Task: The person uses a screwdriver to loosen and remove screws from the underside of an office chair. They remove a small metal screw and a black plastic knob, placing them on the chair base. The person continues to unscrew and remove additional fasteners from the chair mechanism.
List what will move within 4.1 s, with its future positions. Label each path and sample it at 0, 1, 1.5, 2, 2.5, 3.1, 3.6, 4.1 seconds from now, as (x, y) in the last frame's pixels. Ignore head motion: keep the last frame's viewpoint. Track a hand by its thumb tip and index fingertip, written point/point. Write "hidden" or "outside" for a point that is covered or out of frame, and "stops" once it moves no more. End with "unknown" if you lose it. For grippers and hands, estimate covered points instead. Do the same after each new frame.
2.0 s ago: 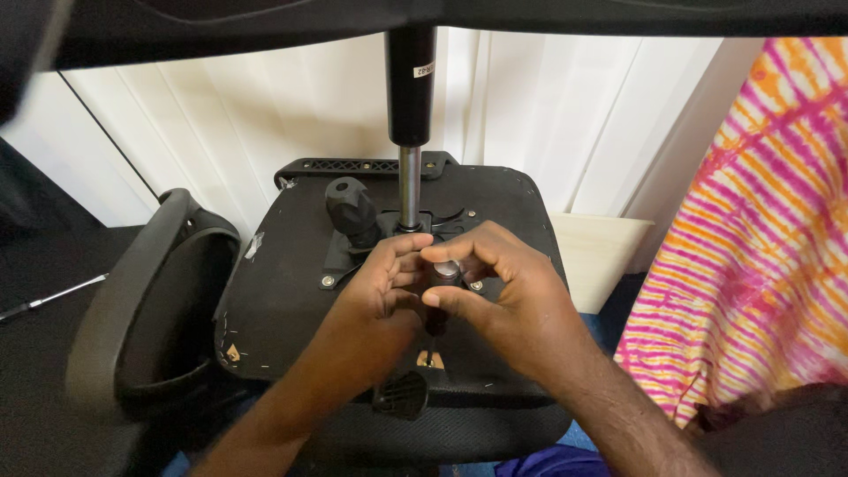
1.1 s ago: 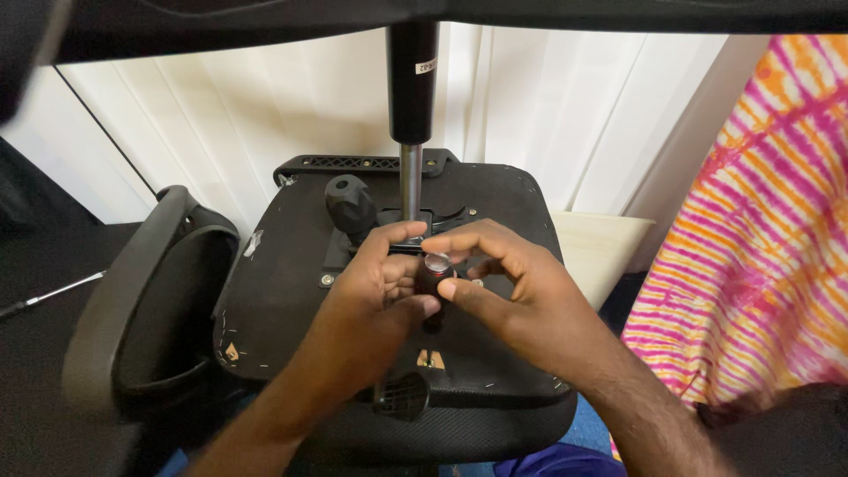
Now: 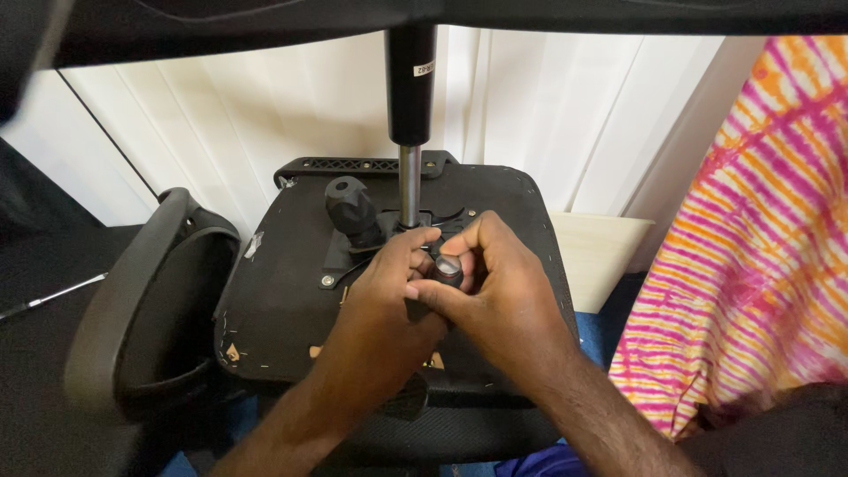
red and black screwdriver: (445, 281) (442, 286) (439, 279) (432, 296) (441, 279) (443, 278) (438, 302) (439, 300)
left hand: (445, 310)/(432, 231) (438, 310)/(436, 243) (449, 308)/(429, 237) (432, 305)/(427, 234) (451, 319)/(442, 249) (448, 302)/(424, 239) (429, 302)/(431, 245) (435, 299)/(436, 238)
right hand: (409, 291)/(455, 262) (433, 295)/(429, 251) (411, 296)/(441, 264) (441, 294)/(418, 250) (424, 293)/(436, 258) (426, 289)/(441, 254) (454, 291)/(425, 253) (439, 287)/(422, 245)

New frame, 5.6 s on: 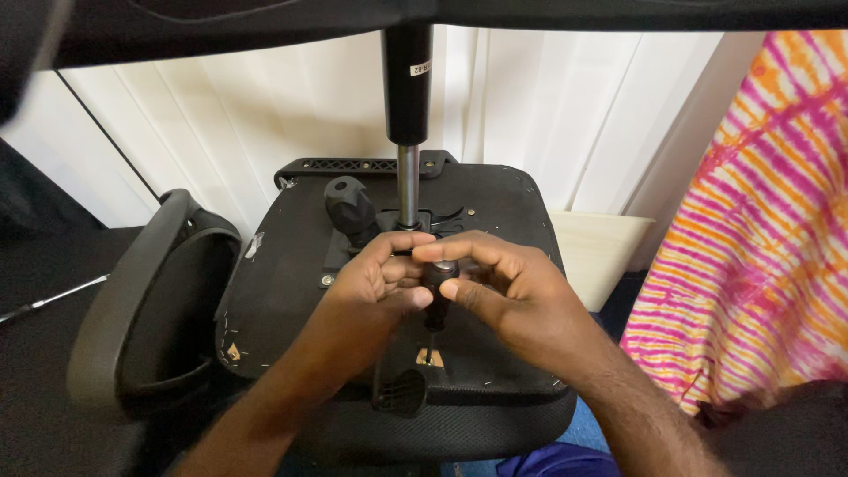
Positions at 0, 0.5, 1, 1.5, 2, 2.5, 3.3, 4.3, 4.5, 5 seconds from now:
red and black screwdriver: (437, 299) (436, 297) (439, 280) (436, 291) (433, 287) (442, 275) (428, 294) (435, 275) (431, 275) (432, 296)
left hand: (421, 297)/(429, 246) (426, 298)/(436, 247) (448, 306)/(432, 238) (437, 304)/(430, 238) (446, 309)/(442, 243) (447, 307)/(424, 226) (432, 298)/(420, 230) (440, 299)/(419, 232) (437, 290)/(416, 231) (432, 300)/(433, 236)
right hand: (442, 291)/(418, 257) (422, 293)/(430, 255) (410, 294)/(444, 263) (437, 296)/(416, 259) (434, 291)/(414, 254) (418, 290)/(430, 251) (441, 290)/(420, 251) (406, 294)/(437, 264) (419, 290)/(427, 251) (442, 289)/(419, 253)

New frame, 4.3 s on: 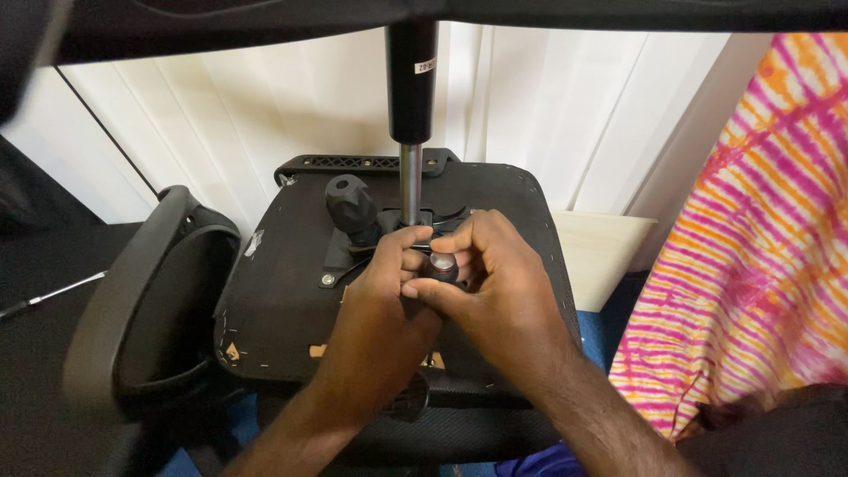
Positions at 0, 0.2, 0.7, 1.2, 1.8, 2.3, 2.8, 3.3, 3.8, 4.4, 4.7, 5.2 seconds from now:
red and black screwdriver: (440, 274) (436, 273) (437, 295) (435, 280) (437, 280) (438, 289) (447, 271) (437, 290) (435, 291) (430, 280) (434, 288) (433, 290)
left hand: (444, 298)/(425, 230) (442, 289)/(421, 229) (436, 299)/(438, 234) (448, 311)/(431, 234) (448, 304)/(431, 232) (442, 310)/(445, 256) (446, 302)/(430, 225) (435, 294)/(427, 230) (426, 286)/(441, 240) (441, 280)/(426, 250) (444, 287)/(428, 242) (431, 294)/(439, 242)
right hand: (411, 293)/(442, 263) (424, 289)/(432, 249) (447, 288)/(424, 252) (422, 299)/(425, 259) (426, 297)/(432, 254) (440, 287)/(421, 255) (427, 287)/(442, 254) (438, 280)/(436, 246) (447, 281)/(430, 244) (414, 281)/(432, 250) (421, 279)/(439, 249) (446, 279)/(439, 252)

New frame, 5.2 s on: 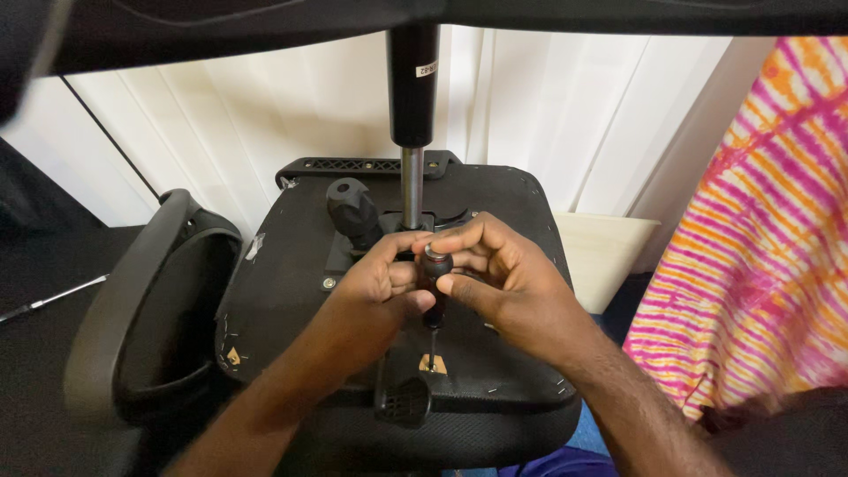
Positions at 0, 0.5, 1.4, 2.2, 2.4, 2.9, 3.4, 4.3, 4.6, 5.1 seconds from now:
red and black screwdriver: (433, 293) (433, 273) (424, 287) (422, 291) (421, 291) (437, 299) (431, 274) (430, 296) (438, 300) (454, 286)
left hand: (431, 297)/(438, 244) (440, 306)/(423, 227) (424, 298)/(425, 233) (436, 302)/(429, 244) (439, 303)/(435, 244) (441, 304)/(457, 260) (436, 283)/(435, 260) (431, 299)/(428, 266) (434, 298)/(441, 272) (445, 302)/(462, 271)
right hand: (446, 282)/(439, 254) (415, 287)/(442, 261) (439, 280)/(411, 248) (424, 283)/(406, 261) (423, 283)/(407, 260) (426, 287)/(428, 253) (406, 278)/(425, 249) (434, 286)/(421, 253) (429, 286)/(434, 253) (439, 278)/(463, 253)

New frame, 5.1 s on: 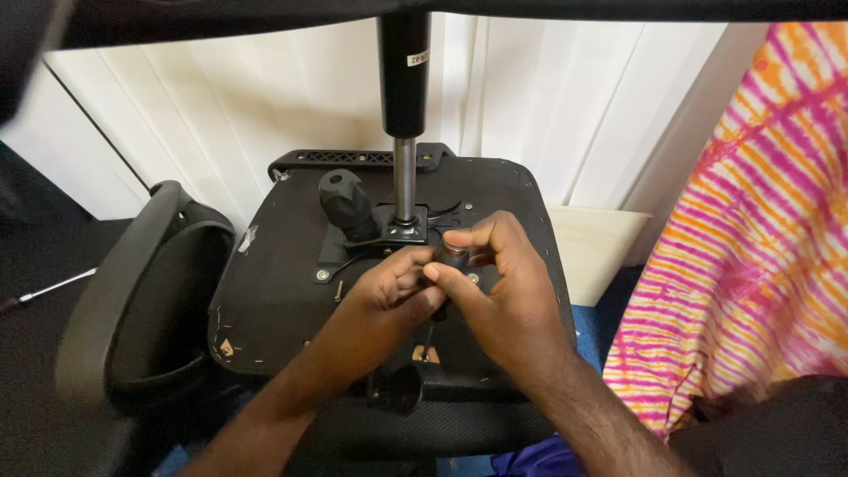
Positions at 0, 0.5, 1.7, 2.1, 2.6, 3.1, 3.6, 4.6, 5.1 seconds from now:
red and black screwdriver: (447, 276) (456, 277) (500, 276) (545, 267) (518, 273) (418, 263) (362, 280) (328, 265) (297, 275)
small metal screw: (339, 289) (339, 289) hidden hidden (357, 311) (308, 326) (317, 341) (321, 344) (320, 347)
left hand: (438, 292)/(455, 262) (436, 335)/(436, 313) (344, 301)/(352, 294) (344, 297)/(344, 293) (356, 316)/(354, 304) (313, 328)/(317, 315) (317, 340)/(323, 329) (326, 347)/(328, 335) (324, 349)/(327, 338)
right hand: (432, 268)/(455, 243) (444, 289)/(461, 243) (493, 281)/(517, 246) (541, 262)/(573, 241) (524, 266)/(551, 233) (419, 267)/(438, 225) (353, 290)/(365, 249) (320, 267)/(326, 230) (288, 285)/(274, 222)

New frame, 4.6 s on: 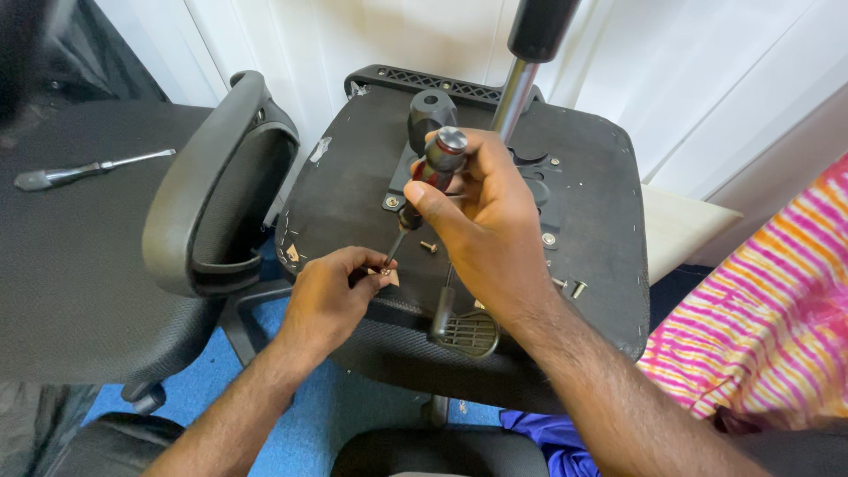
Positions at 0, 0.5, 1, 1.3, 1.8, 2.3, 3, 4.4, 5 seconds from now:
red and black screwdriver: (425, 188) (403, 191) (391, 193) (382, 198) (380, 199) (373, 200) (385, 202) (387, 205) (381, 200)
left hand: (385, 276)/(387, 264) (382, 277)/(385, 267) (384, 282)/(388, 270) (383, 280)/(387, 270) (381, 280)/(388, 273) (379, 279)/(385, 273) (369, 230)/(364, 174) (381, 222)/(391, 190) (387, 226)/(381, 195)
right hand: (417, 189)/(432, 148) (388, 200)/(394, 122) (375, 188)/(387, 132) (383, 193)/(376, 134) (369, 198)/(374, 143) (356, 205)/(371, 153) (363, 206)/(395, 150) (386, 208)/(387, 156) (348, 212)/(381, 156)

